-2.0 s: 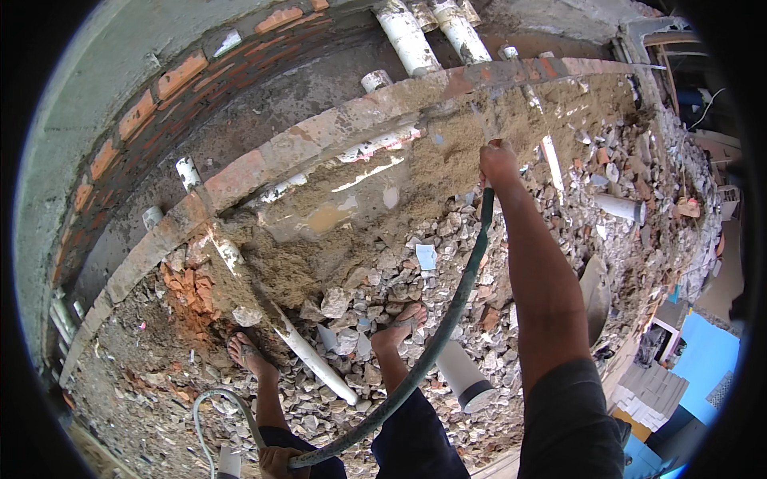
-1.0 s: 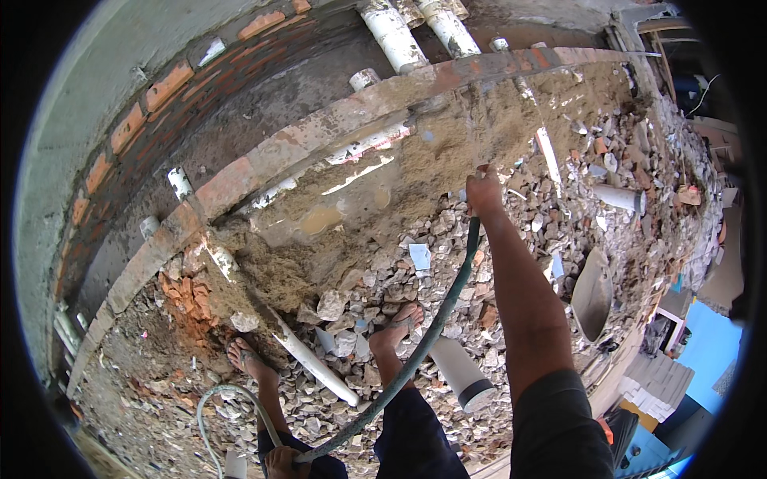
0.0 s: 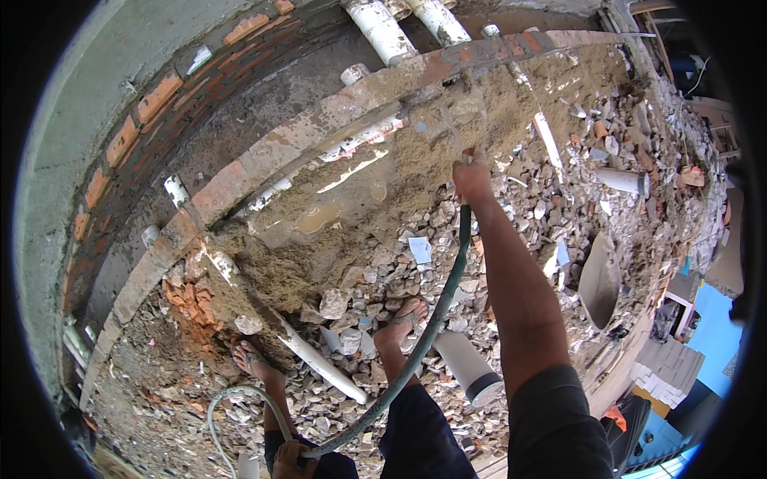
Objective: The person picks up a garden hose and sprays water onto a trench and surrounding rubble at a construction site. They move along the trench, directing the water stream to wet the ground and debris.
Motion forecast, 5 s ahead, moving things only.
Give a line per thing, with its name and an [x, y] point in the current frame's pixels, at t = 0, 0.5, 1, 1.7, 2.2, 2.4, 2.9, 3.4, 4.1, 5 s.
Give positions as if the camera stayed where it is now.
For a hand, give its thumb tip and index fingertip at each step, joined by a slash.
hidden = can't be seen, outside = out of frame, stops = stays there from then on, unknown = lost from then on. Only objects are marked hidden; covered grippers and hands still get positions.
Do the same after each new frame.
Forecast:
green garden hose: [415, 359] [418, 361] [426, 364] [433, 367] [437, 367] [436, 369] [429, 368] [402, 402] [377, 427] [348, 439]
left hand: [313, 455]/[306, 452] [313, 455]/[305, 450] [312, 455]/[305, 451] [313, 454]/[306, 450] [311, 453]/[306, 448] [312, 453]/[306, 448] [311, 454]/[305, 450] [298, 473]/[288, 471] [303, 471]/[297, 472] [292, 478]/[283, 471]
right hand: [455, 164]/[463, 153] [460, 170]/[470, 162] [466, 185]/[474, 178] [445, 193]/[450, 184] [456, 203]/[460, 197] [445, 201]/[448, 194] [425, 195]/[425, 188] [342, 242]/[341, 234] [249, 290]/[250, 279] [233, 295]/[237, 283]

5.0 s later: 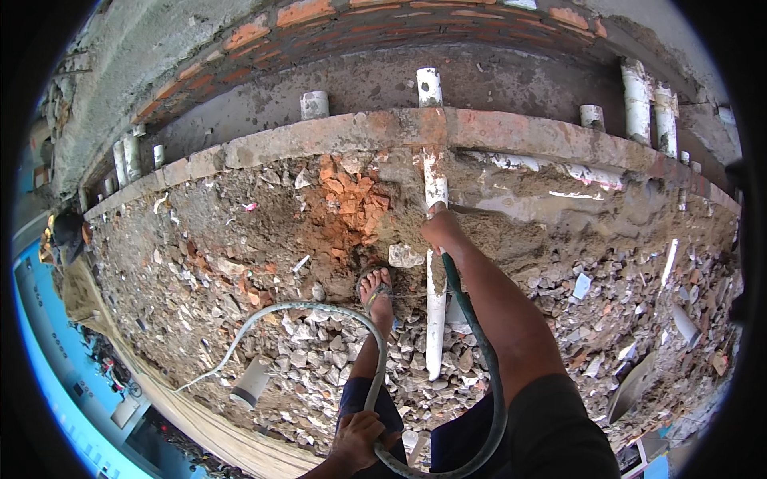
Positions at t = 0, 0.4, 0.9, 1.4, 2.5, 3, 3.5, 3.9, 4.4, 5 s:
green garden hose: [499, 419] [473, 405] [435, 406] [408, 407] [467, 403] [462, 394] [449, 392] [446, 390] [464, 388] [455, 383]
right hand: [424, 224]/[431, 214] [427, 217]/[437, 209] [418, 234]/[427, 225] [417, 254]/[427, 247] [469, 247]/[473, 238] [463, 234]/[469, 226] [477, 231]/[485, 226] [477, 224]/[484, 221] [476, 223]/[480, 215] [459, 207]/[463, 199]

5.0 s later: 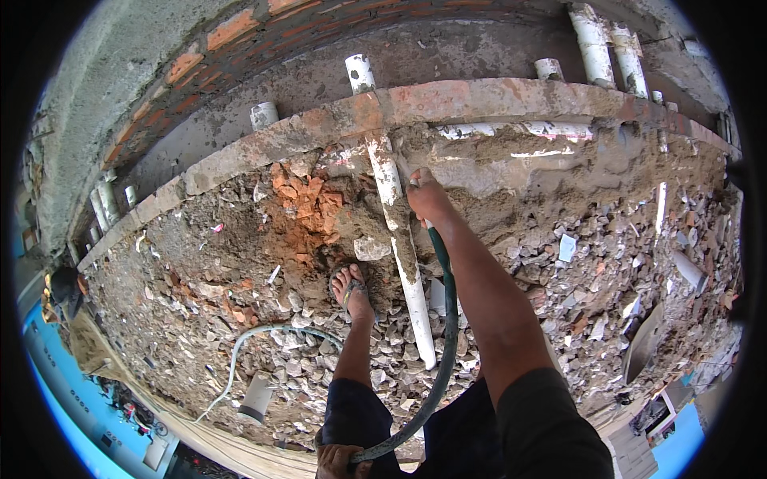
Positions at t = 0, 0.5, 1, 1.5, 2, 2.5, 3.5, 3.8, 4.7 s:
green garden hose: [443, 371] [445, 372] [462, 354] [462, 331] [472, 334] [500, 332] [594, 337] [607, 335] [601, 341]
left hand: [355, 288]/[349, 273] [357, 318]/[350, 306] [373, 444]/[365, 434] [356, 448]/[345, 426] [363, 451]/[357, 427] [384, 455]/[373, 429] [488, 440]/[491, 419] [502, 437]/[508, 419] [516, 428]/[528, 410]
right hand: [410, 189]/[415, 180] [434, 189]/[439, 181] [505, 182]/[512, 177] [497, 164]/[501, 161] [501, 160]/[506, 157] [551, 161]/[555, 162] [646, 193]/[645, 193] [646, 194]/[647, 194] [642, 229]/[643, 229]

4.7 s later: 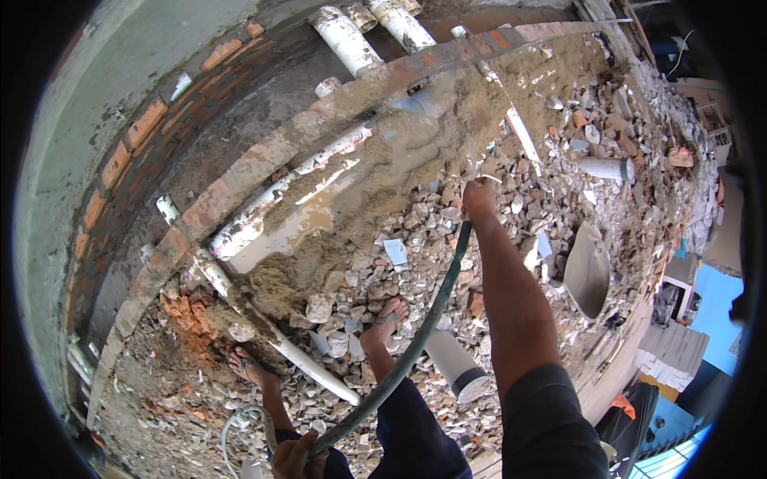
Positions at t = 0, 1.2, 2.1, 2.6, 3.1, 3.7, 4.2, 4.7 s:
green garden hose: [418, 342] [443, 311] [446, 308] [450, 315] [447, 323] [440, 315] [435, 305] [430, 314]
left hand: [319, 450]/[310, 435] [364, 417]/[357, 395] [367, 417]/[363, 395] [368, 430]/[363, 409] [367, 432]/[363, 411] [365, 426]/[361, 405] [362, 414]/[357, 393] [357, 425]/[352, 406]
right hand: [467, 183]/[473, 180] [487, 155]/[494, 153] [486, 148]/[492, 145] [468, 161]/[476, 158] [456, 171]/[460, 169] [453, 169]/[458, 161] [458, 163]/[460, 159] [435, 175]/[436, 173]

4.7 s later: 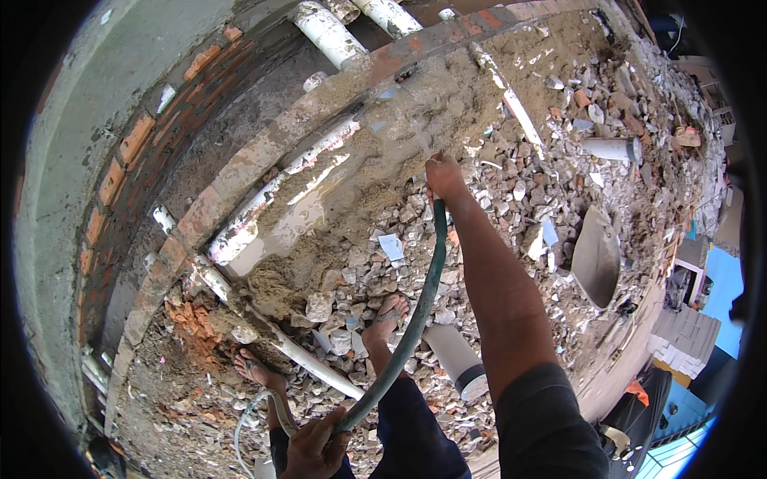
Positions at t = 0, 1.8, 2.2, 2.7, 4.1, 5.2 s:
green garden hose: [421, 316] [430, 316] [442, 332] [443, 333] [441, 339] [392, 348]
left hand: [343, 432]/[338, 413] [349, 425]/[346, 405] [358, 432]/[356, 412] [361, 430]/[359, 409] [360, 441]/[357, 420] [327, 455]/[319, 435]
right hand: [426, 166]/[427, 163] [457, 161]/[464, 158] [448, 177]/[450, 172] [455, 179]/[457, 175] [437, 196]/[439, 192] [388, 191]/[394, 189]

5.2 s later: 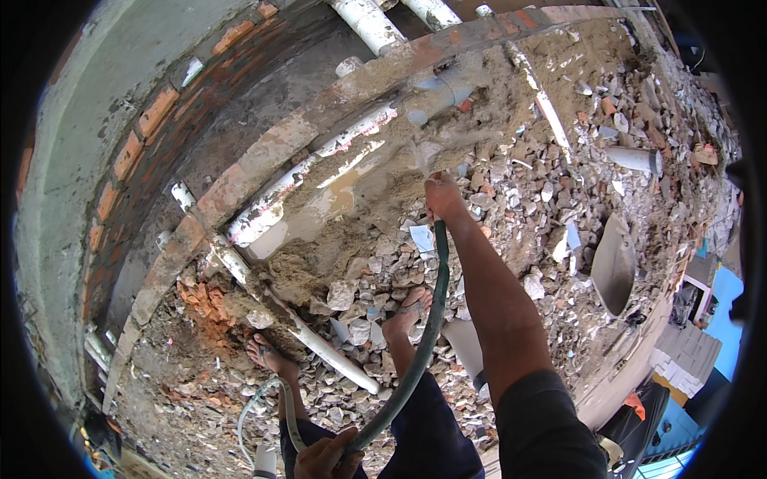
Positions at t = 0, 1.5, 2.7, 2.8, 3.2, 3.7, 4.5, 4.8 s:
green garden hose: [428, 341] [391, 368] [335, 417] [329, 417] [329, 418] [306, 414] [302, 414] [312, 412]
left hand: [355, 451]/[349, 431] [326, 475]/[318, 452] outside outside outside outside outside outside
right hand: [426, 181]/[430, 180] [370, 208]/[375, 203] [302, 297]/[306, 293] [297, 294]/[298, 295] [295, 308]/[298, 307] [278, 295]/[283, 290] [278, 288]/[284, 281] [272, 285]/[274, 275]

